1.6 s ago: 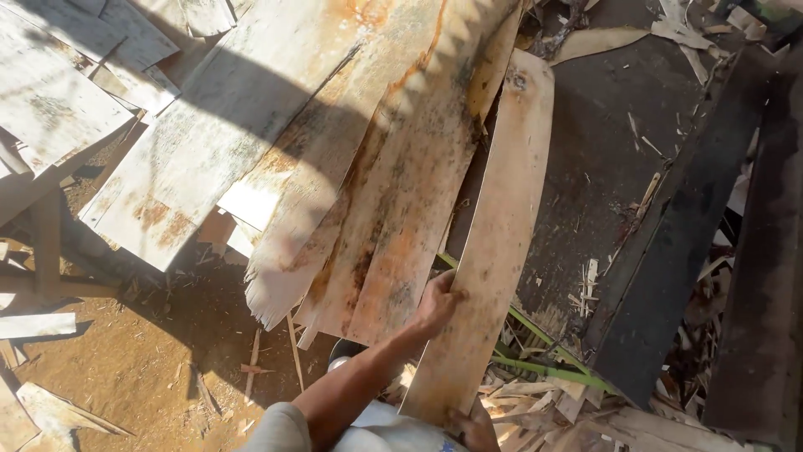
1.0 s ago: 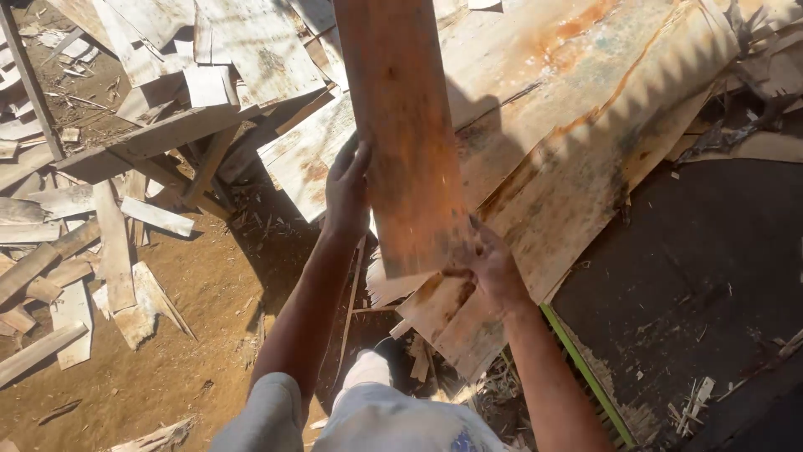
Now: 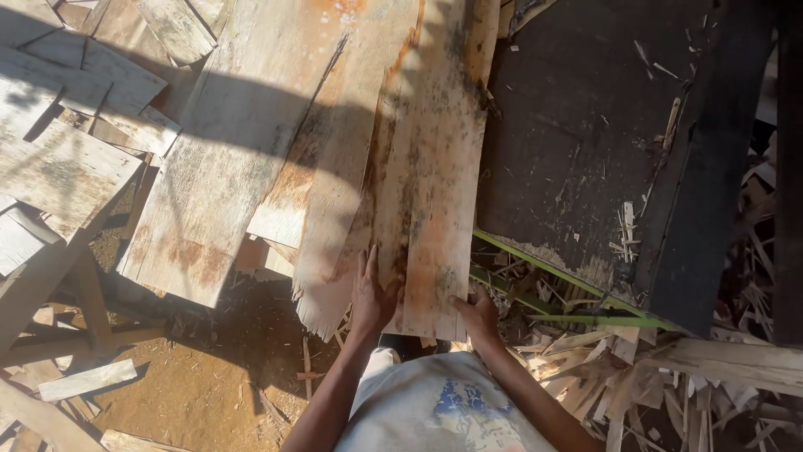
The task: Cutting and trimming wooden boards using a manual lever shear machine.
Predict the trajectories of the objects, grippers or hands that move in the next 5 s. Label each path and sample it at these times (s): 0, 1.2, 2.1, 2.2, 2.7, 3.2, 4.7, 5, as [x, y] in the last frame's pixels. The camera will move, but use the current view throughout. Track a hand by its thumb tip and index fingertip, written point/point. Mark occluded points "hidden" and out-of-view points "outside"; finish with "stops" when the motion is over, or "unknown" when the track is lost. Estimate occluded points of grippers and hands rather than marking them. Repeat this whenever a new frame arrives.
long stained veneer sheet: [433, 169] [568, 195] [722, 245] [721, 250] outside outside [735, 265] [702, 253]
green shear lever with blade: [790, 201] [790, 201] [790, 201] [790, 201] [790, 201] [790, 201] outside outside
left hand: [401, 279]/[372, 244] [509, 289]/[512, 275] [566, 360]/[559, 341] [567, 361]/[559, 341] [602, 362]/[595, 316] [627, 311]/[641, 331] [586, 357]/[576, 331] [567, 345]/[566, 346]
right hand: [451, 298]/[467, 281] [560, 338]/[564, 321] [611, 380]/[622, 376] [614, 382]/[621, 375] [688, 388]/[686, 367] [668, 345]/[679, 326] outside [752, 430]/[758, 415]

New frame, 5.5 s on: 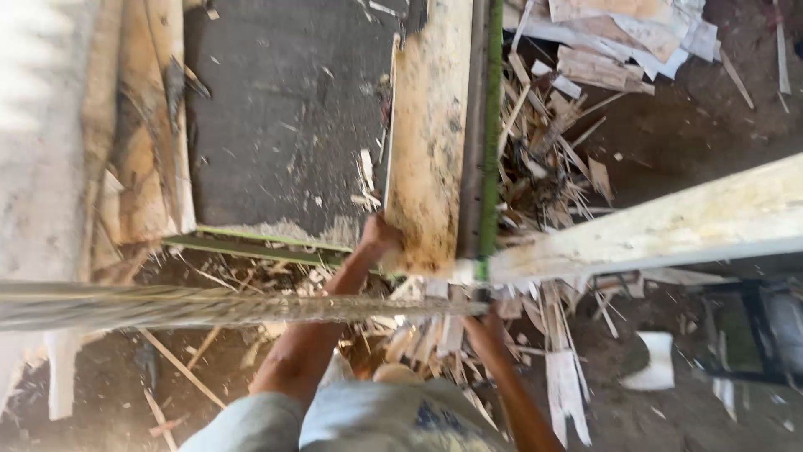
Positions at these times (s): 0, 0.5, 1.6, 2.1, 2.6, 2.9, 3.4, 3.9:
long stained veneer sheet: [428, 138] [400, 132] [406, 72] [401, 172] [403, 181] [402, 190] [404, 203] [408, 202]
green shear lever with blade: [489, 182] [520, 169] [528, 167] [525, 177] [515, 173] [520, 182] [519, 194] [521, 194]
left hand: [394, 224]/[392, 212] [366, 220]/[360, 201] [373, 207]/[379, 214] [362, 281]/[361, 262] [379, 294]/[378, 258] [377, 306]/[370, 267] [379, 309]/[370, 271] [384, 316]/[370, 276]
right hand: [467, 315]/[484, 300] [495, 312]/[508, 296] [493, 312]/[505, 301] [487, 310]/[500, 303] [488, 310]/[502, 303] [489, 313]/[502, 302] [490, 311]/[502, 294] [490, 309]/[503, 294]

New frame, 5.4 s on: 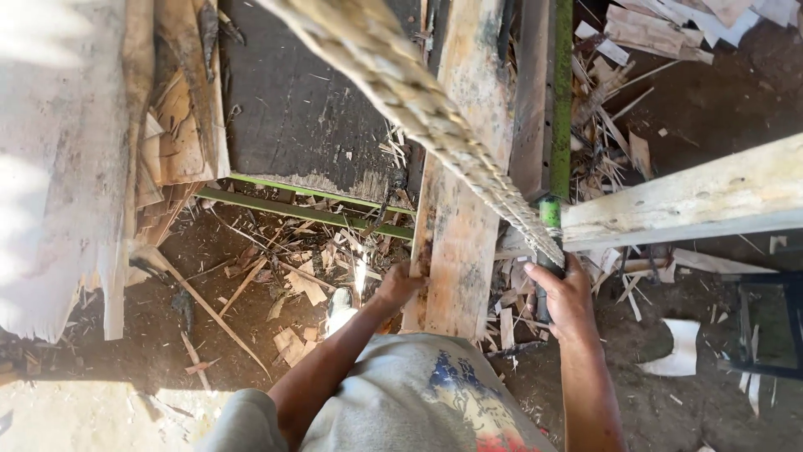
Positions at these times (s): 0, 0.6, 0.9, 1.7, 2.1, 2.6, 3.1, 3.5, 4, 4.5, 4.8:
long stained veneer sheet: [462, 188] [474, 143] [478, 144] [483, 130] [483, 139] [476, 120] [476, 101] [469, 100] [447, 121] [463, 110] [465, 110]
green shear lever with blade: [560, 132] [561, 129] [564, 134] [596, 126] [587, 124] [540, 137] [534, 136] [514, 149] [548, 139] [550, 131] [550, 131]
left hand: [429, 280]/[425, 268] [438, 269]/[436, 255] [440, 262]/[419, 249] [415, 258]/[422, 242] [435, 239]/[440, 235] [449, 218]/[449, 210] [448, 189]/[442, 181] [446, 185]/[442, 180] [405, 223]/[397, 221] [430, 203]/[429, 207] [443, 198]/[441, 201]
right hand: [527, 267]/[537, 253] [530, 272]/[539, 263] [533, 276]/[542, 263] [547, 268]/[553, 258] [551, 271]/[553, 261] [521, 286]/[533, 273] [513, 273]/[528, 258] [488, 275]/[513, 257] [511, 274]/[528, 263] [459, 298]/[461, 284] [466, 301]/[458, 296]

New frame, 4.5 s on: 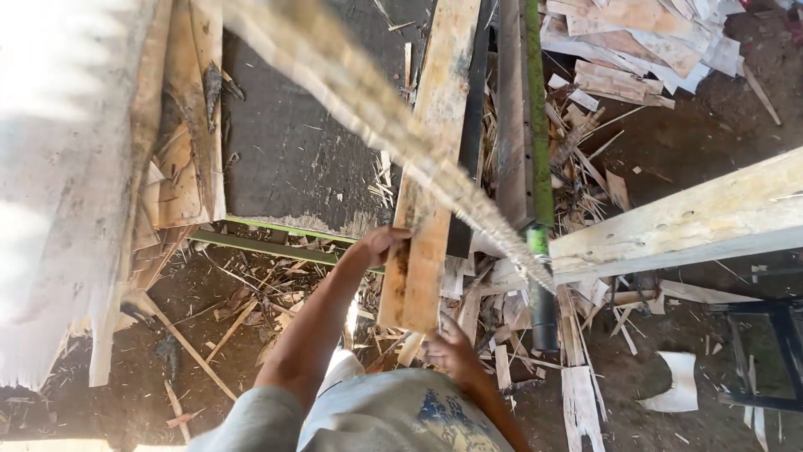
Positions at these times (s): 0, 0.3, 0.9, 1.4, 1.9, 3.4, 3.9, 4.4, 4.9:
long stained veneer sheet: [437, 151] [436, 151] [441, 179] [261, 195] outside hidden hidden hidden hidden
narrow pale veneer strip: hidden hidden hidden hidden hidden [440, 194] [431, 198] [440, 220] [458, 253]
left hand: [411, 236]/[411, 240] [423, 231]/[422, 234] [425, 216]/[427, 224] [316, 250]/[315, 242] [49, 342]/[91, 312] unknown
right hand: [438, 328]/[441, 315] [446, 331]/[438, 327] [442, 382]/[448, 372] [451, 365]/[450, 354] [76, 281]/[104, 226] [417, 277]/[444, 278] [406, 280]/[411, 288] [423, 312]/[427, 301] [447, 319]/[447, 310]

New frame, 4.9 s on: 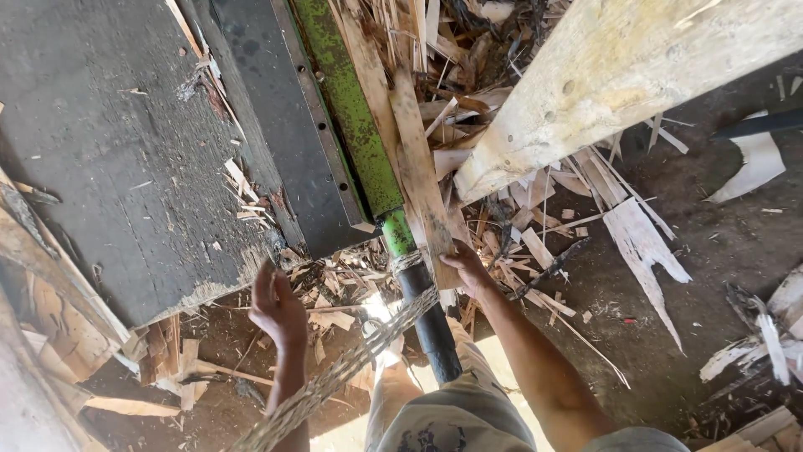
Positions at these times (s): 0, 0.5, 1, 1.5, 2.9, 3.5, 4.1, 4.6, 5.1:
green shear lever with blade: [366, 151] [366, 151] [366, 151] [393, 107] [396, 111] [388, 116] [378, 121] [383, 110] [382, 108]
narrow pale veneer strip: [422, 176] [426, 85] [283, 73] [258, 221] [243, 191] [224, 180] [319, 115] [336, 124] [347, 88]
left hand: [279, 269]/[272, 258] [287, 259]/[281, 235] [230, 128]/[218, 95] [209, 231]/[220, 219] [241, 240]/[195, 204] [201, 268]/[209, 256] [333, 198]/[326, 182] [357, 214]/[330, 183] [365, 170]/[338, 140]
right hand: [442, 254]/[443, 241] [474, 238]/[478, 204] [409, 237]/[419, 173] [431, 310]/[452, 245] [436, 300]/[456, 262] [431, 301]/[451, 266] [418, 314]/[445, 265] [426, 307]/[449, 262] [430, 301]/[448, 256]

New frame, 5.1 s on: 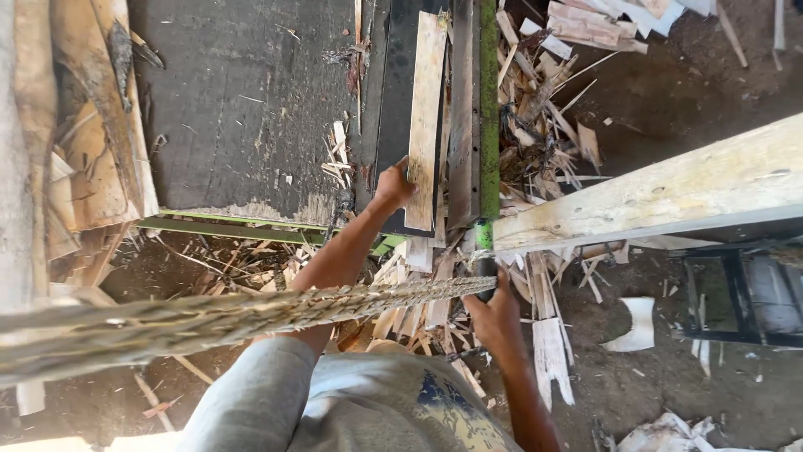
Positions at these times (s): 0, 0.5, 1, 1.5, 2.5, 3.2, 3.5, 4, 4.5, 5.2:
green shear lever with blade: [487, 151] [488, 158] [463, 173] [469, 170] [500, 106] [422, 168] stops
narrow pale veneer strip: [425, 123] [434, 115] [430, 114] [394, 171] outside hidden hidden hidden hidden hidden
brown-streaked veneer strip: hidden hidden hidden hidden hidden [462, 146] [462, 146] [469, 151] [474, 161] [478, 162]
left hand: [416, 187]/[405, 155] [422, 178]/[416, 149] [412, 175]/[407, 146] [355, 238]/[354, 224] [52, 220]/[64, 215] [324, 233]/[318, 214] [303, 295]/[302, 283] [262, 347]/[257, 332] [264, 357]/[258, 347] [302, 334]/[299, 324]
right hand: [466, 297]/[486, 271] [470, 297]/[491, 272] [445, 296]/[461, 275] [449, 300]/[467, 278] [479, 288]/[510, 274] [409, 283]/[405, 270] [382, 265]/[402, 258] [393, 255]/[392, 254] [388, 270]/[423, 256] [416, 272]/[412, 268]

